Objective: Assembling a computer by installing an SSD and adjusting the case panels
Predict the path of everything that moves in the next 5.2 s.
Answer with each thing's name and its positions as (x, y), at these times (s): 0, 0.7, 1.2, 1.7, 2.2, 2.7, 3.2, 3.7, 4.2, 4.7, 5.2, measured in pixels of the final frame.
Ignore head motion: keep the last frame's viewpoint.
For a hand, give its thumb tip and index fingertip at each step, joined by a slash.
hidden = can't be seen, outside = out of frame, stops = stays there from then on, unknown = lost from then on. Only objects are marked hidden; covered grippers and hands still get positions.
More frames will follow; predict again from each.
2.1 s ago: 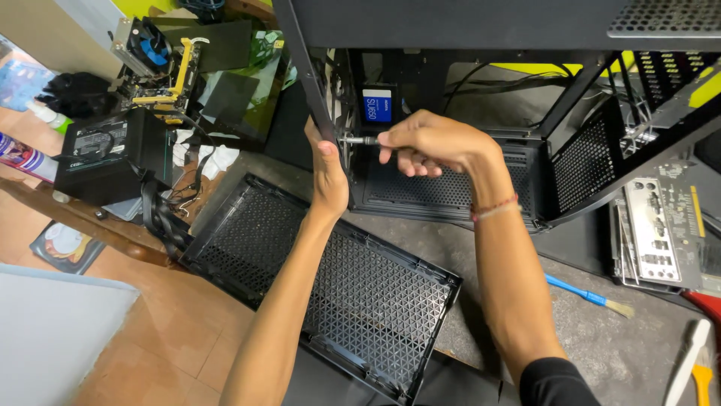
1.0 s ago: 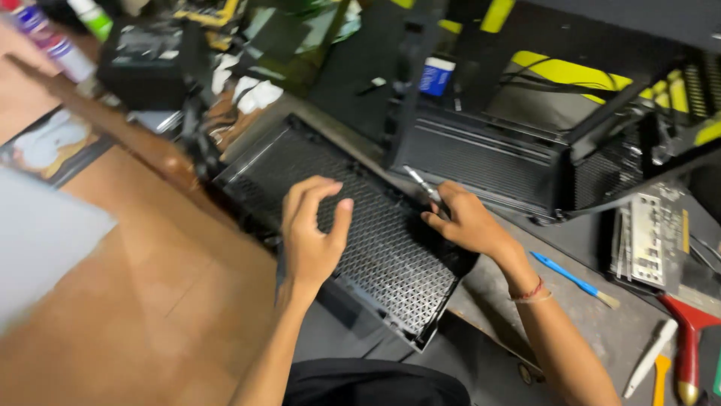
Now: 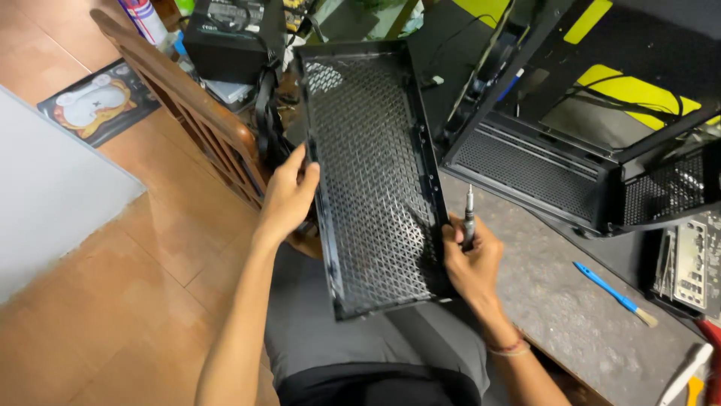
black mesh front panel: (372, 178) (351, 73) (350, 85) stops
grey screwdriver: (469, 220) (401, 119) (437, 144) (698, 246) (674, 256) (711, 267) outside outside (613, 191) (599, 190) (579, 189)
black computer case: (591, 113) (591, 113) (591, 113) (567, 113) (545, 117) (546, 125) (558, 118) (549, 129) (544, 129) (553, 125) (565, 128)
left hand: (319, 162)/(312, 140) (325, 61)/(315, 40) (388, 92)/(381, 56) (492, 139)/(475, 94) (464, 162)/(458, 111) (469, 170)/(452, 114) (489, 111)/(495, 71) (502, 132)/(502, 94) (512, 130)/(503, 101) (520, 131)/(502, 100) (527, 125)/(499, 68)
right hand: (446, 226)/(453, 239) (390, 127)/(387, 135) (417, 148)/(418, 142) (647, 221)/(689, 231) (659, 237)/(668, 251) (679, 250)/(688, 264) (682, 243)/(703, 262) (692, 244)/(709, 267) (601, 197)/(595, 215) (583, 197)/(573, 221) (562, 201)/(558, 222)

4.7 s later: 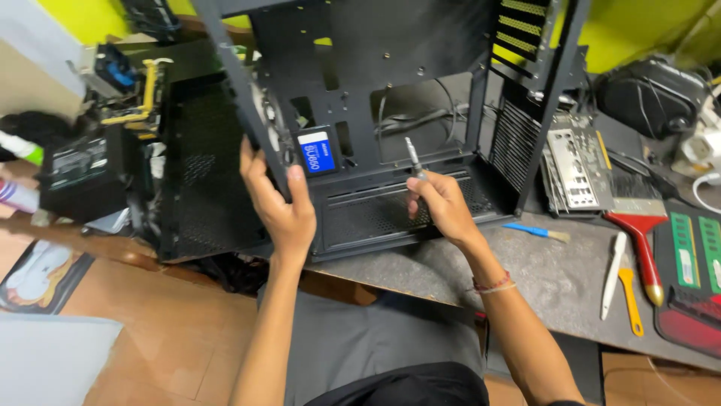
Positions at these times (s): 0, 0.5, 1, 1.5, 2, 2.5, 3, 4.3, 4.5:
grey screwdriver: (417, 167) (409, 171) (387, 191) (327, 132) (332, 154) stops
black computer case: (394, 113) (401, 112) (402, 110) (403, 103) stops
left hand: (295, 167)/(268, 149) (287, 164)/(236, 132) (290, 157)/(231, 121) (249, 158)/(226, 121) (249, 146)/(229, 111) stops
right hand: (409, 179)/(412, 203) (402, 187)/(407, 207) (392, 193)/(397, 215) (342, 142)/(332, 141) (345, 155)/(328, 150) (340, 159)/(321, 153) (336, 163)/(321, 153) (336, 161)/(318, 148) (336, 159)/(318, 147)

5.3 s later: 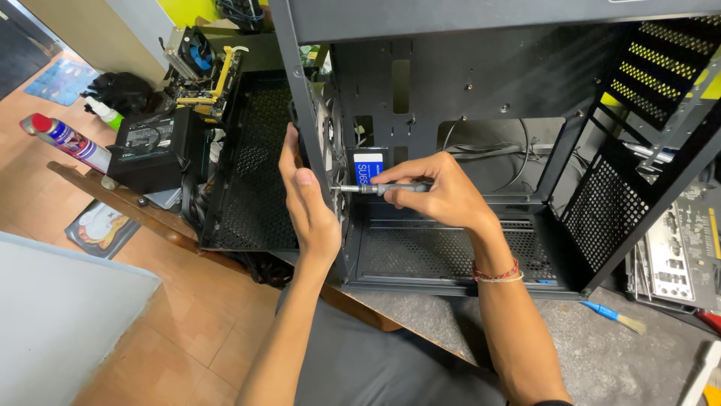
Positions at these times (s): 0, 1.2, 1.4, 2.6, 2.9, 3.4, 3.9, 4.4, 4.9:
right hand: (388, 196)/(373, 180) (380, 190)/(378, 201) (375, 184)/(372, 193) (377, 185)/(390, 192) (378, 190)/(383, 212) (379, 197)/(383, 200) (378, 194)/(391, 196) (390, 194)/(376, 205) (386, 201)/(374, 184)

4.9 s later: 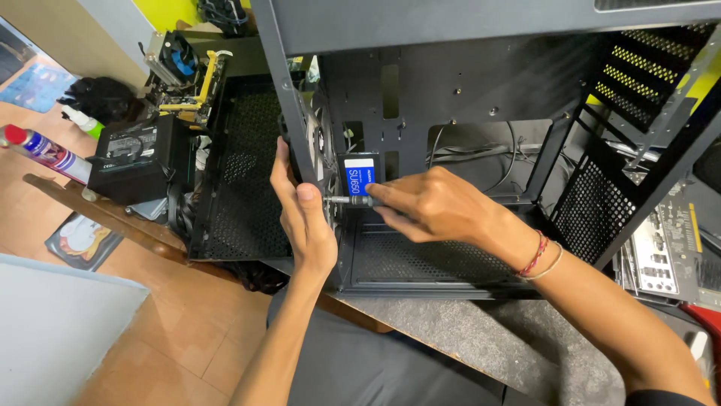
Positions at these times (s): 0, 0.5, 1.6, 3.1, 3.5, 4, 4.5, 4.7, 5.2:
grey screwdriver: (367, 201) (373, 197) (371, 196) (373, 195) (375, 198) (376, 199) (374, 202) (373, 203) (385, 194)
right hand: (380, 206)/(366, 189) (380, 187)/(370, 205) (379, 201)/(379, 198) (386, 201)/(381, 203) (377, 201)/(372, 185) (380, 211)/(375, 191) (379, 216)/(369, 196) (377, 212)/(365, 210) (393, 201)/(380, 196)

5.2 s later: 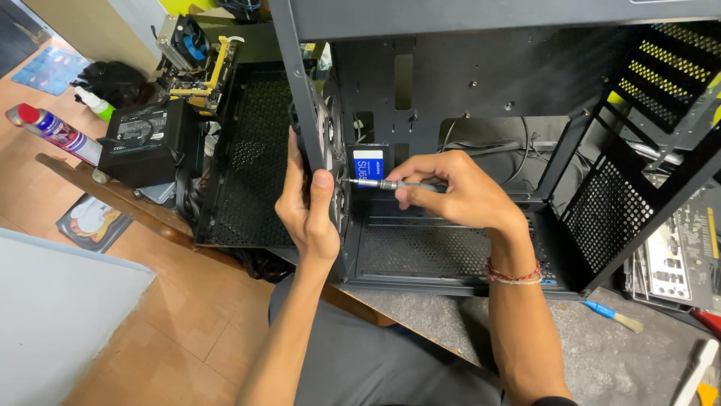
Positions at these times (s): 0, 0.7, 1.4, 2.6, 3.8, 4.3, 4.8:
grey screwdriver: (394, 185) (403, 220) (410, 216) (421, 193) (405, 173) (382, 145) (384, 146)
left hand: (319, 168)/(288, 126) (322, 169)/(291, 128) (322, 172)/(290, 130) (321, 171)/(290, 129) (327, 172)/(299, 131) (340, 174)/(319, 126) (340, 181)/(319, 127)
right hand: (401, 193)/(388, 187) (417, 229)/(419, 220) (418, 217)/(416, 214) (416, 209)/(423, 201) (397, 181)/(377, 163) (395, 152)/(379, 148) (396, 151)/(379, 145)

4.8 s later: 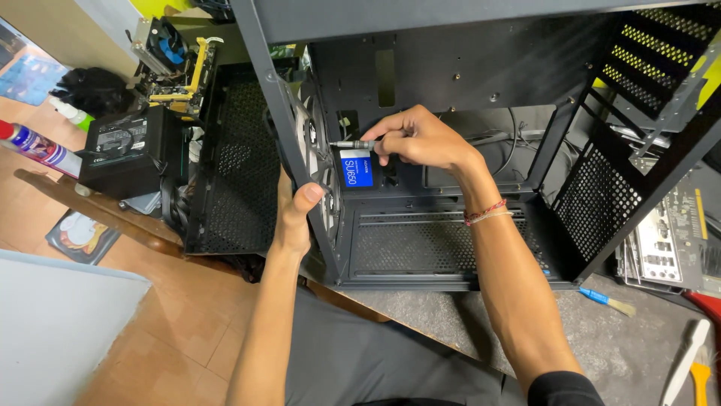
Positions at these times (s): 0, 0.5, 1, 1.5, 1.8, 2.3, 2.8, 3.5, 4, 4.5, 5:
left hand: (324, 184)/(301, 128) (325, 180)/(302, 123) (324, 181)/(301, 123) (328, 181)/(306, 120) (328, 182)/(323, 126) (325, 166)/(330, 121) (328, 161)/(337, 121) (335, 162)/(341, 123) (335, 163)/(339, 119) (328, 158)/(334, 119) (325, 157)/(329, 119)
right hand: (381, 148)/(364, 143) (380, 146)/(363, 141) (378, 147)/(362, 143) (367, 145)/(367, 168) (368, 143)/(369, 155) (363, 143)/(380, 153) (363, 139)/(386, 152) (364, 143)/(384, 137) (365, 140)/(386, 131) (376, 137)/(390, 154) (376, 135)/(386, 156)

